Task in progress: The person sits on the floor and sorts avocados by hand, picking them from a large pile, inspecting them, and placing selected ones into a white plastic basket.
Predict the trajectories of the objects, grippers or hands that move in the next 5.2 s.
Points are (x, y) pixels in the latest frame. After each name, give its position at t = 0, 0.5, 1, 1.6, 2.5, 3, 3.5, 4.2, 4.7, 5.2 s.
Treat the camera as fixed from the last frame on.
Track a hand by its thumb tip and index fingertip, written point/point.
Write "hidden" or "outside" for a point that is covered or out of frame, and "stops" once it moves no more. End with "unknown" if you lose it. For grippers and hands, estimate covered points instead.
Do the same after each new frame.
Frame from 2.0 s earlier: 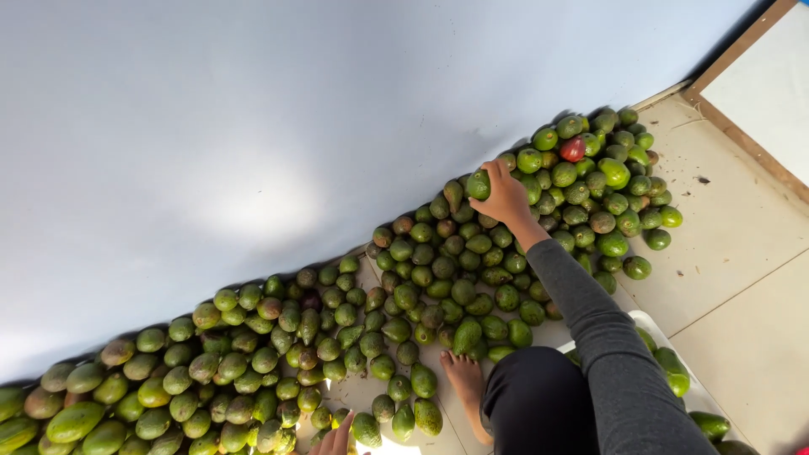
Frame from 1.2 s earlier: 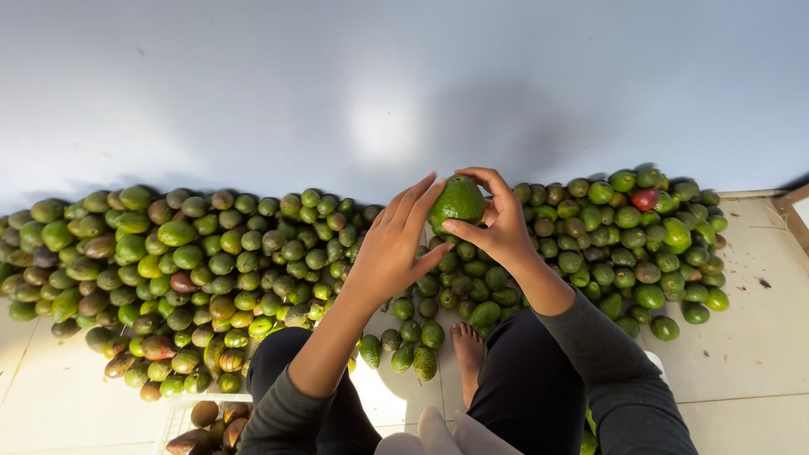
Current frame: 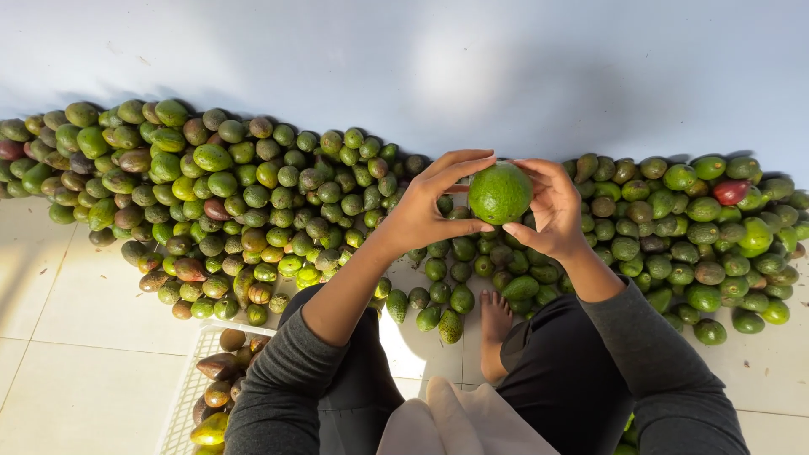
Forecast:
round green avocado: (499, 193) (489, 192) (502, 194) (500, 193) (504, 199) (500, 195) (522, 189) (503, 202) (514, 207) (506, 201)
left hand: (492, 227)/(495, 157) (487, 197)/(480, 170) (497, 217)/(494, 161) (496, 223)/(494, 159) (497, 239)/(501, 162) (498, 226)/(490, 165) (481, 203)/(496, 168) (498, 219)/(493, 169) (502, 235)/(523, 180) (499, 229)/(497, 169)
right hand: (505, 227)/(522, 163) (488, 220)/(515, 166) (500, 226)/(524, 164) (500, 224)/(523, 173) (504, 225)/(523, 169) (490, 230)/(508, 180) (526, 213)/(544, 162) (499, 231)/(521, 178) (532, 225)/(526, 179) (500, 229)/(522, 176)

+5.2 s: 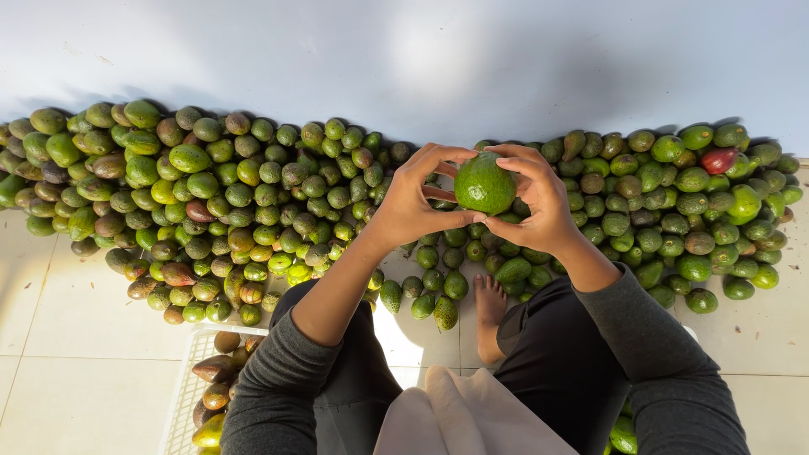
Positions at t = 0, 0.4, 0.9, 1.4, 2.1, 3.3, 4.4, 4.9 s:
round green avocado: (485, 185) (488, 188) (478, 182) (487, 179) (486, 183) (483, 185) (534, 205) (645, 388)
left hand: (480, 214)/(474, 151) (492, 224)/(498, 155) (480, 203)/(465, 143) (484, 215)/(481, 147) (485, 212)/(484, 156) (477, 206)/(469, 154) (473, 185)/(476, 179) (515, 193)/(505, 211)
right hand: (483, 213)/(501, 157) (493, 221)/(502, 156) (479, 209)/(496, 178) (501, 206)/(515, 152) (496, 208)/(506, 153) (483, 215)/(500, 162) (538, 237)/(560, 174) (687, 392)/(658, 364)

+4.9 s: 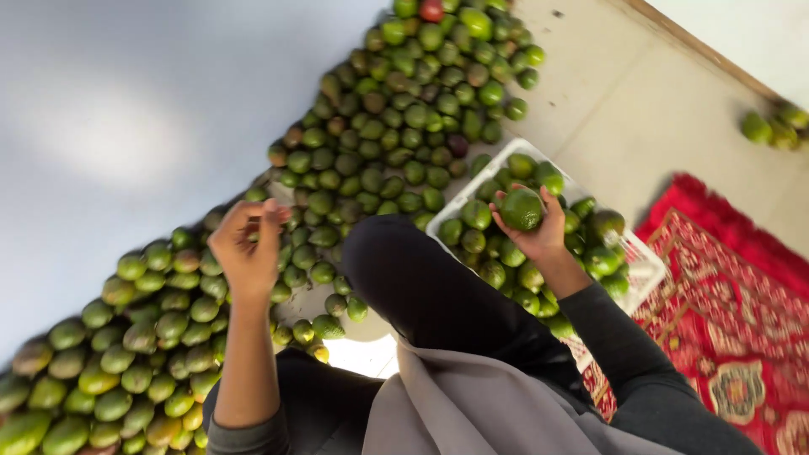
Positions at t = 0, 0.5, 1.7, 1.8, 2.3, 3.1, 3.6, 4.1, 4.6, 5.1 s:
round green avocado: (521, 210) (579, 294) hidden hidden hidden hidden hidden hidden hidden hidden
dark purple avocado: (456, 145) (456, 145) (456, 145) (456, 145) (449, 138) (425, 115) (313, 153) (234, 239) (249, 242) (237, 250)
left hand: (268, 197)/(282, 215) (291, 195)/(293, 204) (282, 273)/(282, 264) (285, 283)/(281, 268) (252, 292)/(249, 277) (263, 279)/(259, 258) (255, 252)/(250, 235) (269, 261)/(191, 224) (281, 261)/(222, 223) (278, 264)/(210, 226)
right hand: (541, 186)/(513, 186) (582, 273)/(584, 274) (440, 168)/(441, 161) (437, 159)/(440, 151) (450, 148)/(454, 128) (418, 129)/(429, 102) (329, 172)/(307, 121) (262, 235)/(224, 201) (276, 247)/(233, 214) (266, 245)/(221, 211)

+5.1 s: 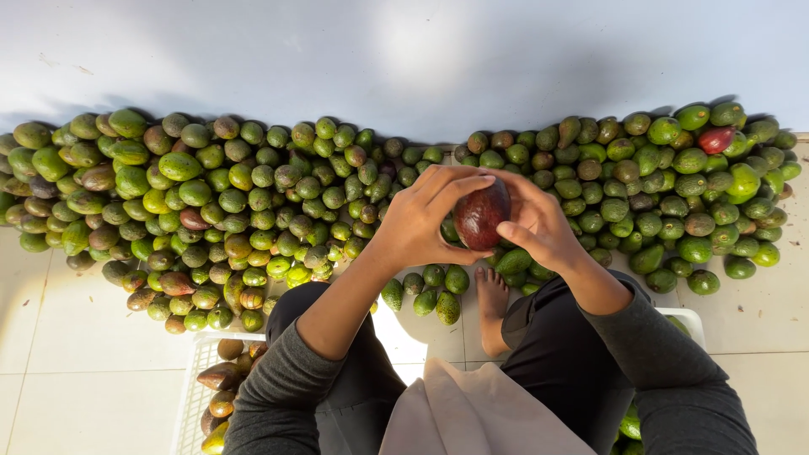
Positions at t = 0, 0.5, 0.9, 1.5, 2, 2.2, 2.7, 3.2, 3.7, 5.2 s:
dark purple avocado: (482, 212) (470, 223) (479, 205) (476, 216) (506, 214) (493, 211) (476, 214) (485, 209) (487, 215) (242, 391)
left hand: (491, 248)/(492, 182) (480, 244)/(466, 196) (488, 226)/(476, 178) (477, 216)/(467, 209) (486, 241)/(497, 180) (498, 238)/(489, 176) (471, 204)/(465, 209) (494, 227)/(486, 186) (465, 210)/(492, 170) (276, 375)/(238, 374)
right hand: (496, 226)/(483, 171) (469, 245)/(480, 191) (483, 231)/(487, 180) (485, 229)/(479, 207) (521, 232)/(510, 187) (505, 229)/(491, 192) (472, 236)/(486, 205) (512, 216)/(497, 189) (480, 245)/(498, 184) (503, 203)/(475, 170)

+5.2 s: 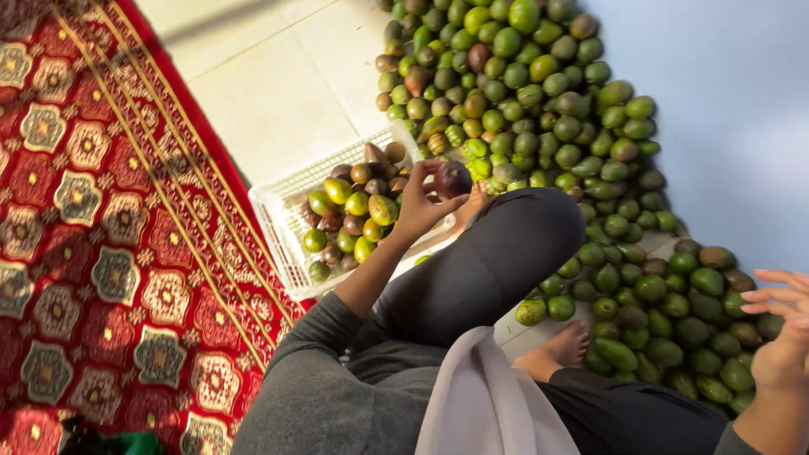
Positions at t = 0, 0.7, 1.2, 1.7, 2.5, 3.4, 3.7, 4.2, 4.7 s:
pear-shaped green avocado: (521, 261) (521, 261) (521, 261) (532, 257) (550, 250) outside outside outside outside
left hand: (466, 199)/(445, 170) (371, 238)/(370, 244) (621, 141)/(631, 138) (576, 256)/(569, 257) (552, 262)/(545, 232) (800, 318)/outside outside (799, 335)/outside outside

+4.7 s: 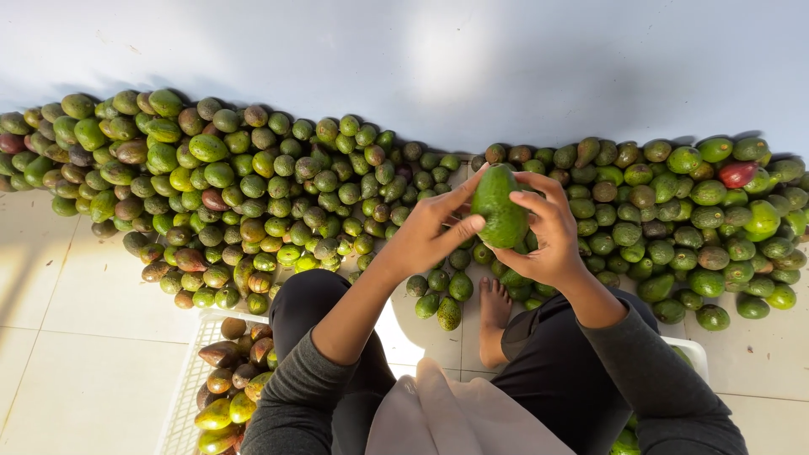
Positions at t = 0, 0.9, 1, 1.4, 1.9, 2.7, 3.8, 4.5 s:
pear-shaped green avocado: (499, 207) (493, 200) (495, 206) (515, 213) (503, 207) (497, 206) (497, 201) (509, 207)
left hand: (490, 219)/(492, 167) (487, 209)/(483, 177) (490, 212)/(488, 183) (509, 246)/(507, 178) (492, 213)/(487, 202) (502, 227)/(494, 174) (495, 209)/(495, 170) (509, 237)/(508, 169)
right hand: (490, 237)/(512, 191) (495, 236)/(506, 201) (500, 232)/(507, 202) (518, 242)/(534, 186) (494, 237)/(518, 196) (502, 237)/(523, 193) (495, 229)/(495, 196) (535, 223)/(522, 184)

